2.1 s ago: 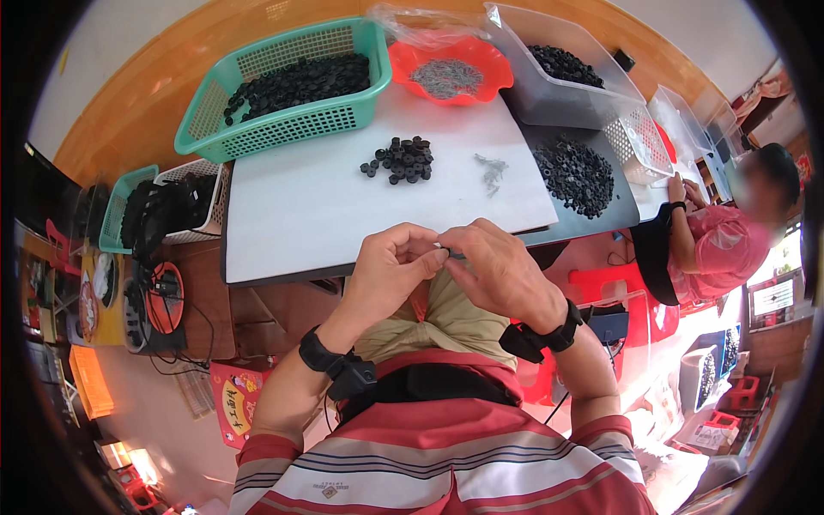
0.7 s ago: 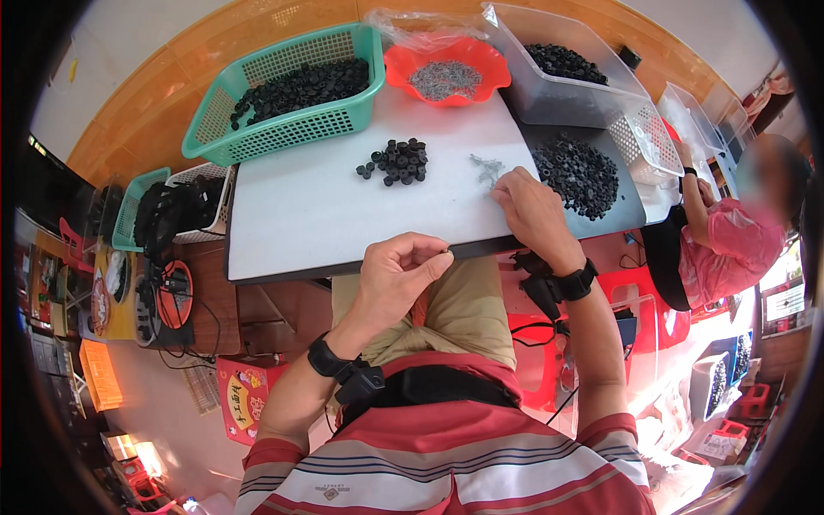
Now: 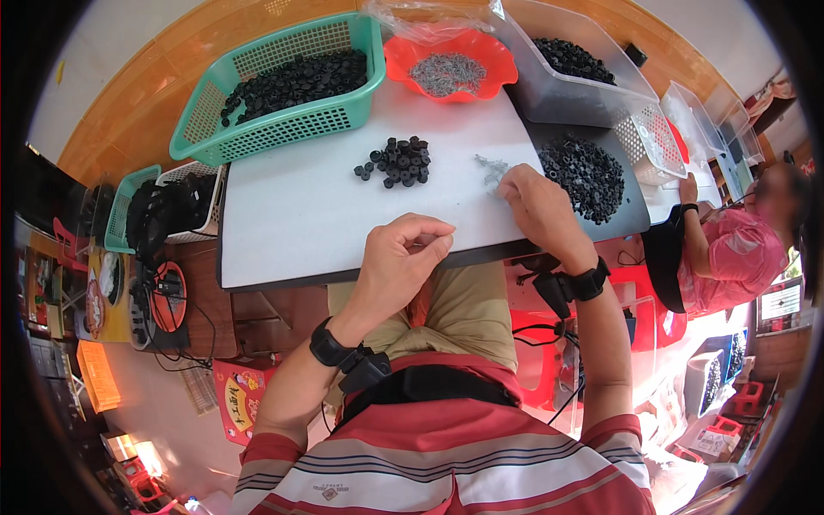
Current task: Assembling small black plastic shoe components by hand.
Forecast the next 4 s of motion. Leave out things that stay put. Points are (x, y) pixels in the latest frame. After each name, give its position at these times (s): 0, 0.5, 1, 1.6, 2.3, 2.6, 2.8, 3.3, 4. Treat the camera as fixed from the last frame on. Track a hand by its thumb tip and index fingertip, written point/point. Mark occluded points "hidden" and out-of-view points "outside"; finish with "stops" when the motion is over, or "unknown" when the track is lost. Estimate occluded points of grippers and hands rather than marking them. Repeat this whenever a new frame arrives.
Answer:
thin metal pin: hidden hidden hidden hidden (502, 172) (504, 188) (504, 196) (495, 205) (505, 207)
left hand: (447, 241)/(450, 232) (451, 243)/(453, 234) (451, 241)/(454, 232) (455, 237)/(458, 228) (460, 230)/(462, 222) (465, 225)/(466, 217) (478, 221)/(475, 209) (487, 214)/(485, 207) (497, 210)/(492, 216)
right hand: (507, 190)/(510, 188) (509, 196)/(503, 190) (509, 197)/(506, 194) (510, 195)/(512, 188) (514, 187)/(507, 178) (510, 192)/(507, 184) (510, 191)/(506, 184) (503, 207)/(501, 200) (516, 213)/(518, 201)

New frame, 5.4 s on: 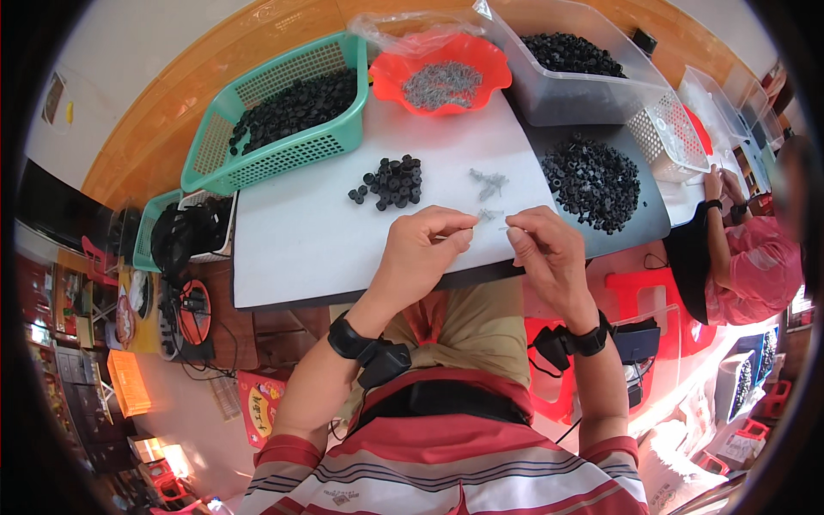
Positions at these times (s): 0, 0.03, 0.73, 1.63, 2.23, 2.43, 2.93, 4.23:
small black plastic disc: hidden hidden (469, 248) (451, 254) (441, 253) (440, 251) (425, 247) (420, 245)
thin metal pin: (502, 229) (499, 230) (472, 253) hidden hidden hidden hidden hidden
thin metal pin: hidden hidden hidden hidden hidden hidden (448, 228) (419, 243)
left hand: (467, 234)/(472, 222) (466, 236)/(472, 224) (454, 253)/(463, 239) (440, 259)/(446, 248) (430, 260)/(434, 250) (430, 259)/(434, 248) (417, 252)/(422, 237) (402, 248)/(411, 232)
right hand: (512, 234)/(510, 224) (509, 235)/(507, 225) (480, 259)/(478, 247) (488, 228)/(489, 216) (498, 206)/(498, 201) (501, 204)/(501, 199) (459, 230)/(458, 220) (424, 260)/(425, 242)

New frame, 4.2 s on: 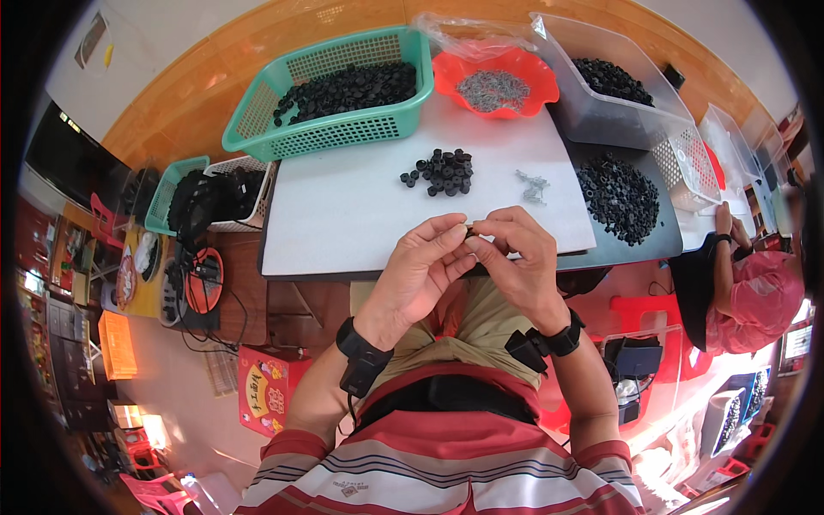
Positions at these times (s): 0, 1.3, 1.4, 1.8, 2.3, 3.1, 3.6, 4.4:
small black plastic disc: (470, 230) (502, 228) (503, 229) (506, 231) (506, 231) (498, 235) (491, 236) (464, 241)
thin metal pin: (469, 228) (493, 224) (493, 225) (497, 226) (497, 227) (489, 231) (481, 233) (454, 238)
left hand: (453, 230)/(461, 218) (431, 176)/(430, 161) (432, 175)/(433, 161) (429, 176)/(430, 163) (415, 227)/(416, 213) (423, 229)/(426, 212) (411, 228)/(412, 215) (407, 231)/(420, 214)
right hand: (472, 245)/(476, 227) (498, 236)/(505, 219) (500, 238)/(508, 220) (501, 240)/(508, 223) (501, 241)/(508, 225) (493, 245)/(501, 228) (487, 245)/(494, 229) (462, 251)/(468, 231)

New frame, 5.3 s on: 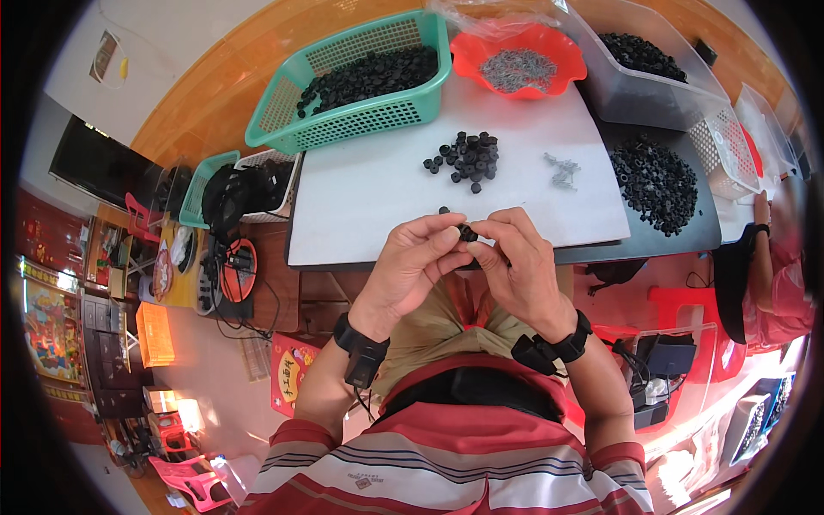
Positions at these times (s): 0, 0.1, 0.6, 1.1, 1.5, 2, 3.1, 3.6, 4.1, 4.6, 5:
small black plastic disc: (472, 236) (471, 237) (476, 241) (481, 237) (482, 237) (484, 241) (422, 226) (415, 206) hidden hidden hidden
round black plastic cap: (463, 232) (464, 233) (469, 237) (476, 234) (478, 234) (482, 240) (420, 226) (415, 206) hidden hidden hidden
small black plastic disc: (444, 211) (444, 211) (444, 211) (444, 211) (444, 211) (444, 211) (444, 211) (450, 219) (466, 214) (467, 241) (462, 236)
left hand: (446, 233)/(460, 217) (447, 233)/(460, 218) (453, 236)/(465, 226) (459, 236)/(475, 224) (462, 233)/(474, 222) (467, 239)/(477, 232) (418, 233)/(417, 220) (417, 214)/(413, 201) (359, 91)/(347, 79) (456, 240)/(463, 234) (457, 242)/(464, 232)
right hand: (470, 248)/(476, 228) (470, 249)/(476, 229) (473, 253)/(481, 238) (478, 251)/(487, 232) (485, 250)/(487, 230) (493, 254)/(489, 235) (466, 237)/(465, 221) (460, 229)/(467, 221) (468, 223)/(473, 210) (471, 253)/(470, 236) (578, 197)/(580, 187)

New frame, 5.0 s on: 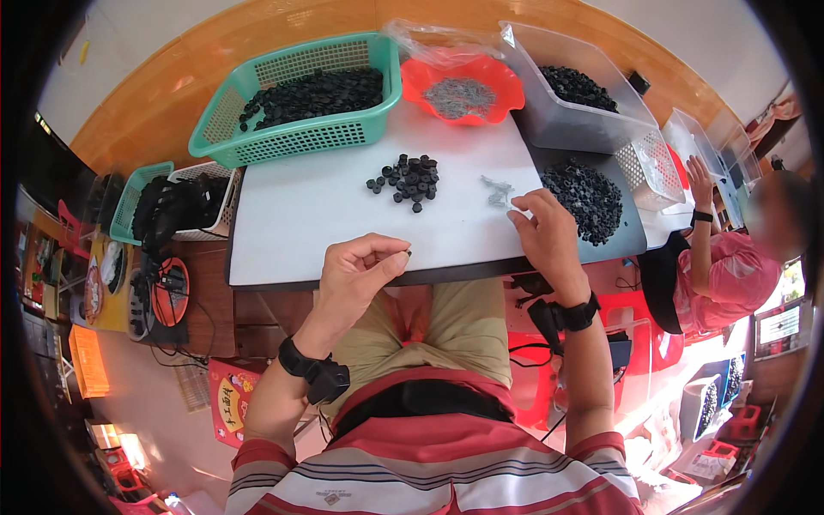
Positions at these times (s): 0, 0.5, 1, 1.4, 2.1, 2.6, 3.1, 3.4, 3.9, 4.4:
small black plastic disc: (408, 252) (417, 253) (419, 245) (416, 240) (410, 232) (410, 232) (410, 232) (410, 232) (416, 235) (422, 239)
thin metal pin: hidden hidden hidden hidden (498, 220) (504, 211) (507, 227) (500, 247) (479, 247) (457, 246)
left hand: (403, 258)/(408, 248) (411, 262)/(416, 250) (418, 253)/(421, 239) (418, 244)/(419, 230) (496, 227)/(495, 220) (491, 219)/(488, 211) (495, 231)/(496, 218) (490, 253)/(494, 246) (426, 243)/(424, 228) (427, 248)/(423, 229)
right hand: (512, 215)/(514, 205) (506, 212)/(508, 208) (508, 211)/(510, 209) (511, 211)/(511, 208) (505, 227)/(503, 232) (514, 214)/(514, 218) (517, 230)/(516, 236) (504, 249)/(502, 255) (489, 252)/(482, 251) (465, 251)/(465, 250)

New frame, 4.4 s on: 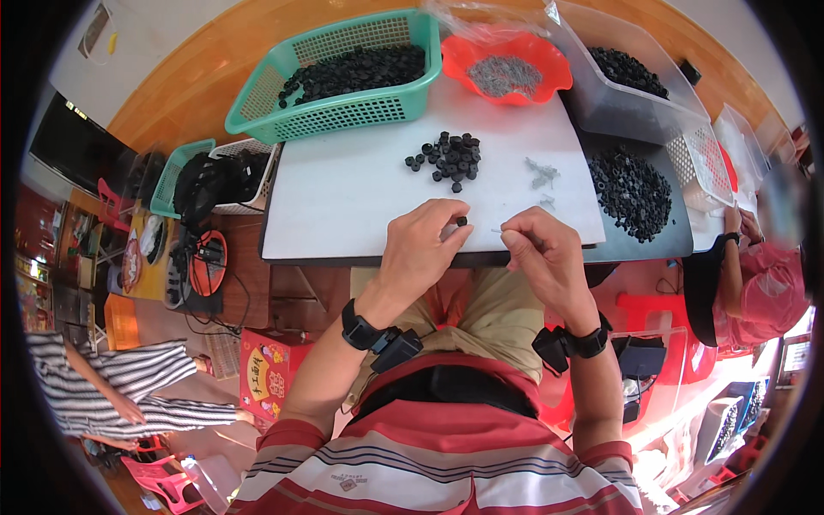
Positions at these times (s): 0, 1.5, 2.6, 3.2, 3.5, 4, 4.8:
small black plastic disc: (461, 220) (482, 244) (484, 231) (483, 233) (491, 233) (500, 231) (518, 244)
thin metal pin: (497, 230) (489, 245) (486, 228) hidden hidden hidden (506, 241)
left hand: (466, 230)/(463, 210) (484, 253)/(490, 224) (472, 235)/(475, 217) (466, 229)/(477, 217) (473, 230)/(481, 218) (472, 221)/(478, 208) (420, 157)/(420, 156)
right hand: (505, 237)/(505, 235) (502, 250)/(505, 248) (489, 250)/(487, 229) (485, 246)/(488, 226) (487, 243)/(494, 224) (495, 240)/(506, 222) (510, 254)/(520, 234)

